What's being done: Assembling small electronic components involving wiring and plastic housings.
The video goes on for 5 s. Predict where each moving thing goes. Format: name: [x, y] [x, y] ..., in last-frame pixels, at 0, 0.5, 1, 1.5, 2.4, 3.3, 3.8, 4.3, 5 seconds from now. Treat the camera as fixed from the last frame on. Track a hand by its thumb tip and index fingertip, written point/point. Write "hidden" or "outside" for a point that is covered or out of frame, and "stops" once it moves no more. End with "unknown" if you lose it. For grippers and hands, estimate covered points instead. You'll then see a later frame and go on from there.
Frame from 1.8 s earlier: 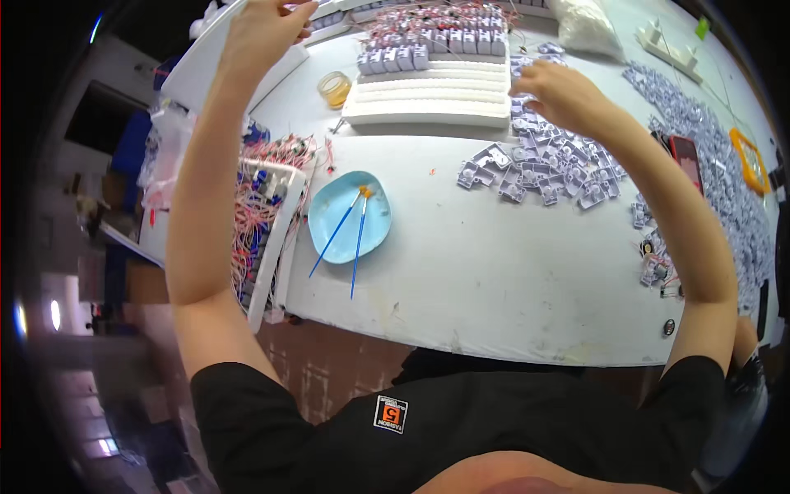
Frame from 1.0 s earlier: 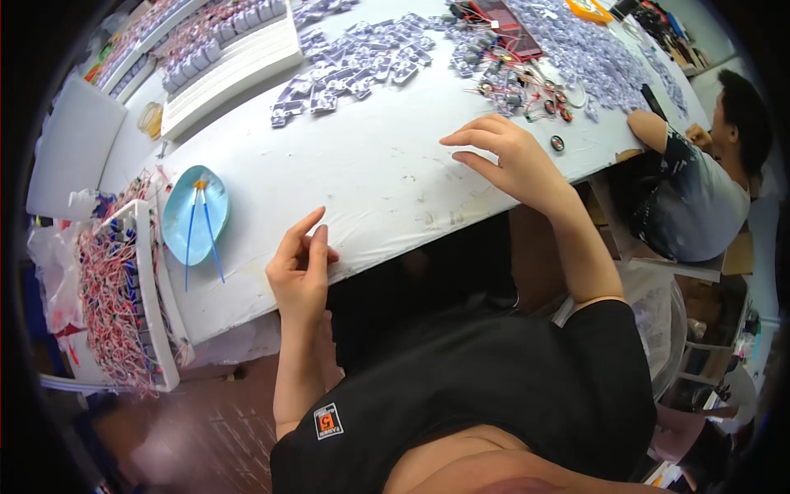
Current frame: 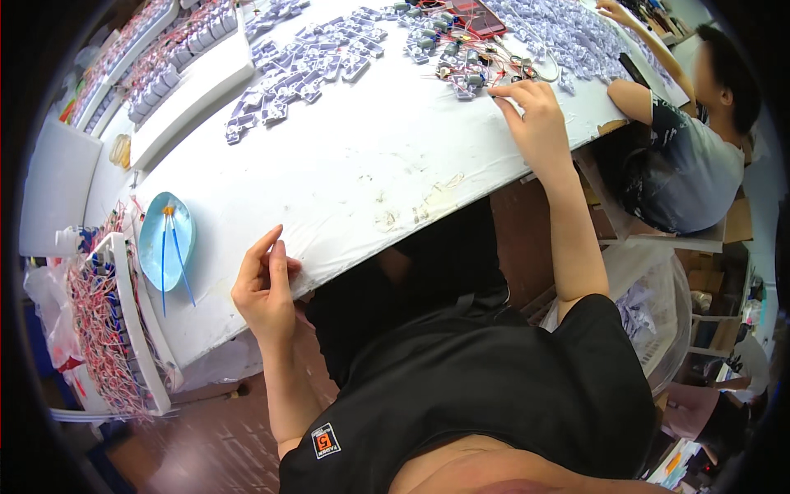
motor gearbox with wires and speaker: [467, 84] [458, 106] [335, 200] [333, 207] stops
pale lavender plastic housing cover: hidden hidden hidden hidden [305, 3] outside [277, 96] [319, 239] [253, 226]
small white plastic gear: hidden hidden hidden hidden hidden hidden hidden [492, 138] [443, 120]
left hand: [277, 248]/[279, 228] [276, 251]/[275, 233] [280, 251]/[279, 233] [268, 246]/[263, 226] [254, 264]/[251, 247] [266, 229]/[267, 213] [252, 256]/[230, 222] [338, 245]/[327, 219] [354, 219]/[342, 188]
right hand: [499, 98]/[495, 88] [477, 100]/[478, 89] [360, 202]/[354, 186] [439, 4]/outside [296, 12]/[294, 3] outside [324, 71]/[282, 91] [371, 263]/[350, 228] [459, 111]/[442, 110]

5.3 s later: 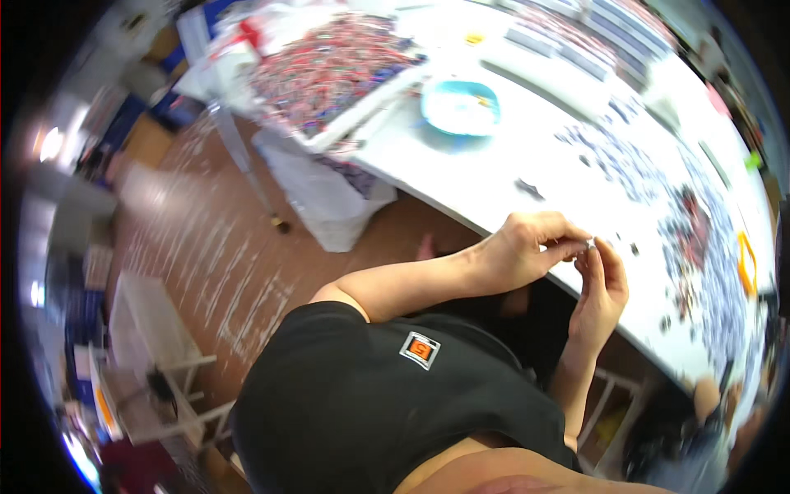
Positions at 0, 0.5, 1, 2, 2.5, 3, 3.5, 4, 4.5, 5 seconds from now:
pale lavender plastic housing cover: [531, 186] [531, 186] [531, 186] [521, 182] [545, 211] [550, 203] [551, 211] [551, 209] [550, 212] [561, 214]
left hand: [576, 249]/[587, 235] [225, 100]/[223, 100] [210, 98]/[213, 93] [508, 187]/[512, 170] [532, 214]/[536, 196] [538, 207]/[536, 196] [539, 214]/[537, 206] [538, 211]/[534, 207] [538, 213]/[534, 208] [545, 221]/[549, 209]
right hand: [594, 255]/[592, 237] [660, 319]/[668, 305] [662, 310]/[674, 294] [575, 249]/[584, 239] [577, 250]/[585, 238] [584, 253]/[584, 247] [584, 250]/[587, 242] [584, 253]/[587, 245] [584, 253]/[587, 246] [591, 256]/[595, 244]

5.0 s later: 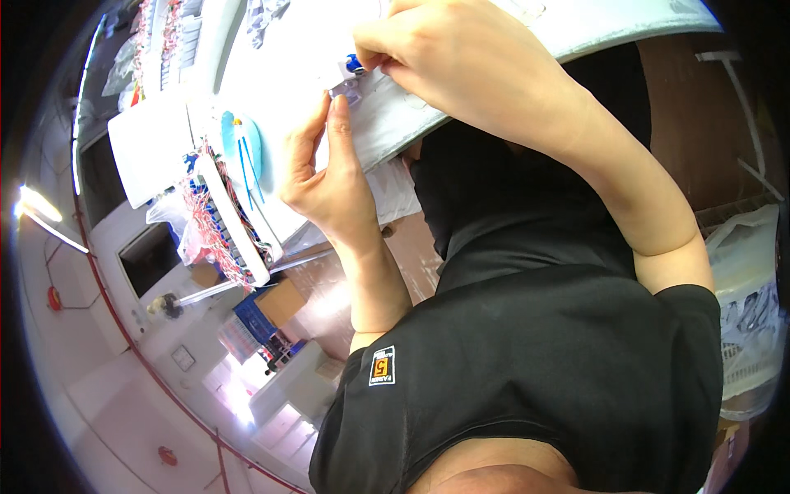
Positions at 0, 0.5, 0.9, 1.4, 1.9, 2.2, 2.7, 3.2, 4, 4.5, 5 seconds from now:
motor gearbox with wires and speaker: [347, 82] [371, 67] [378, 58] [372, 58] [373, 60] [375, 61] [373, 59] [365, 62] [359, 20] [327, 40] [320, 46]
pale lavender plastic housing cover: [334, 75] [361, 59] [369, 50] [364, 51] [364, 53] [366, 52] [363, 52] [356, 55] [353, 15] [324, 38] [319, 45]
left hand: [338, 107]/[323, 97] [344, 97]/[330, 89] [351, 96]/[335, 86] [352, 94]/[338, 87] [355, 96]/[340, 87] [356, 96]/[340, 87] [356, 98]/[344, 83] [367, 105]/[341, 75] [347, 53]/[330, 36] [325, 49]/[318, 30] [352, 49]/[350, 41]
right hand: [390, 59]/[376, 39] [393, 50]/[385, 44] [402, 52]/[384, 42] [385, 60]/[386, 48] [386, 57]/[383, 45] [392, 69]/[387, 61] [374, 63]/[356, 53] [372, 60]/[361, 55] [353, 44]/[346, 26] [347, 48]/[341, 40] [344, 56]/[346, 48]

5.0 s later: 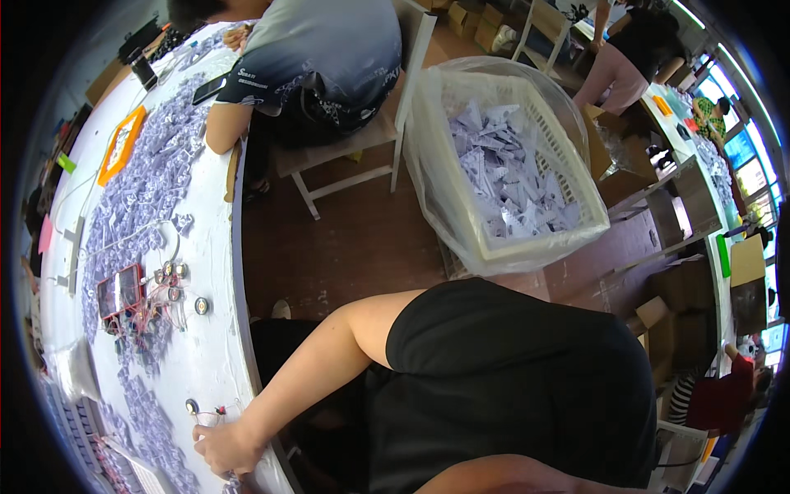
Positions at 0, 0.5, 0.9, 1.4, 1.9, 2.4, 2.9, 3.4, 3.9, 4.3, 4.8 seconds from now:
motor gearbox with wires and speaker: [231, 485] [176, 485] outside hidden hidden hidden hidden hidden hidden hidden hidden
pale lavender plastic housing cover: [230, 485] [171, 484] hidden hidden hidden hidden hidden hidden hidden hidden hidden
left hand: [242, 473]/[237, 470] outside/[163, 492] unknown
right hand: [240, 477]/[236, 473] [189, 482]/[176, 475] outside [152, 484]/[136, 470] outside/[146, 489] [133, 482]/[128, 478] [140, 483]/[137, 479] [137, 478]/[133, 475] [139, 474]/[138, 475] [134, 477]/[135, 473] [136, 481]/[126, 477]

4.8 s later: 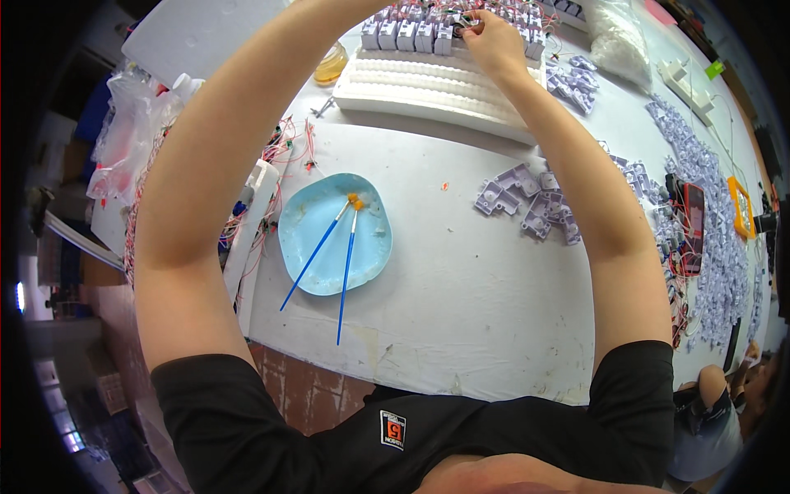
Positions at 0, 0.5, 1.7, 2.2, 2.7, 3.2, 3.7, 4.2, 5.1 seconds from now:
motor gearbox with wires and speaker: hidden hidden outside outside outside outside [438, 15] [462, 27] [452, 39]
pale lavender plastic housing cover: hidden hidden hidden outside outside [442, 4] [437, 12] [461, 23] [452, 33]
left hand: outside outside outside outside outside outside [445, 20]/[424, 3] [460, 32]/[443, 18] [458, 37]/[442, 25]
right hand: [463, 30]/[469, 15] [463, 41]/[468, 31] [462, 44]/[466, 38] [464, 40]/[461, 44] [452, 33]/[451, 35] [474, 27]/[486, 12] [452, 25]/[433, 16] [472, 31]/[470, 32] [454, 19]/[456, 21]

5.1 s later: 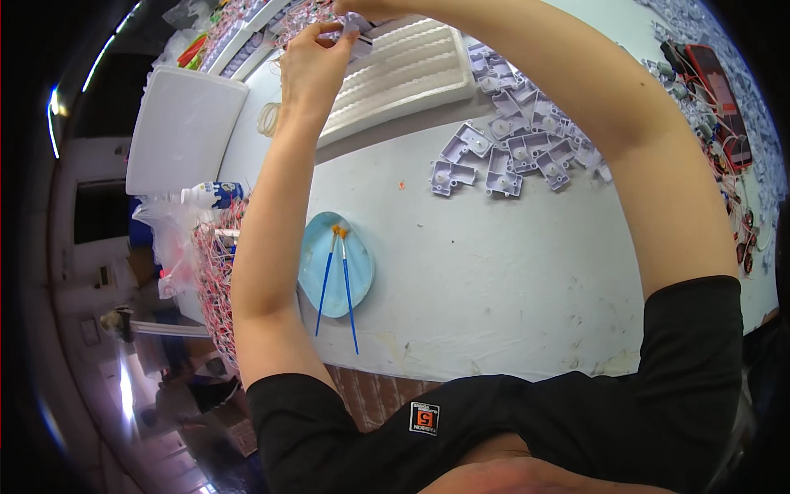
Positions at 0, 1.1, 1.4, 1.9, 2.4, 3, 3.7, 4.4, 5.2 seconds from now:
motor gearbox with wires and speaker: [357, 37] [358, 38] [367, 38] [356, 42] [369, 33] [369, 33] [378, 21] [384, 18] [379, 23]
pale lavender plastic housing cover: [354, 31] [356, 35] [365, 35] [356, 39] [367, 32] [367, 32] [377, 19] [383, 17] [378, 22]
left hand: [354, 35]/[340, 32] [360, 32]/[348, 35] [364, 32]/[352, 33] [351, 28]/[340, 29] [316, 398]/[307, 372] [461, 329]/[464, 316] [473, 352]/[470, 344] stops
right hand: [355, 14]/[359, 13] [363, 20]/[360, 17] [371, 6]/[370, 4] [481, 49]/[476, 47] [577, 233]/[549, 233] [522, 170]/[498, 150] [387, 29]/[372, 6] [393, 22]/[380, 2] [380, 31]/[373, 4]

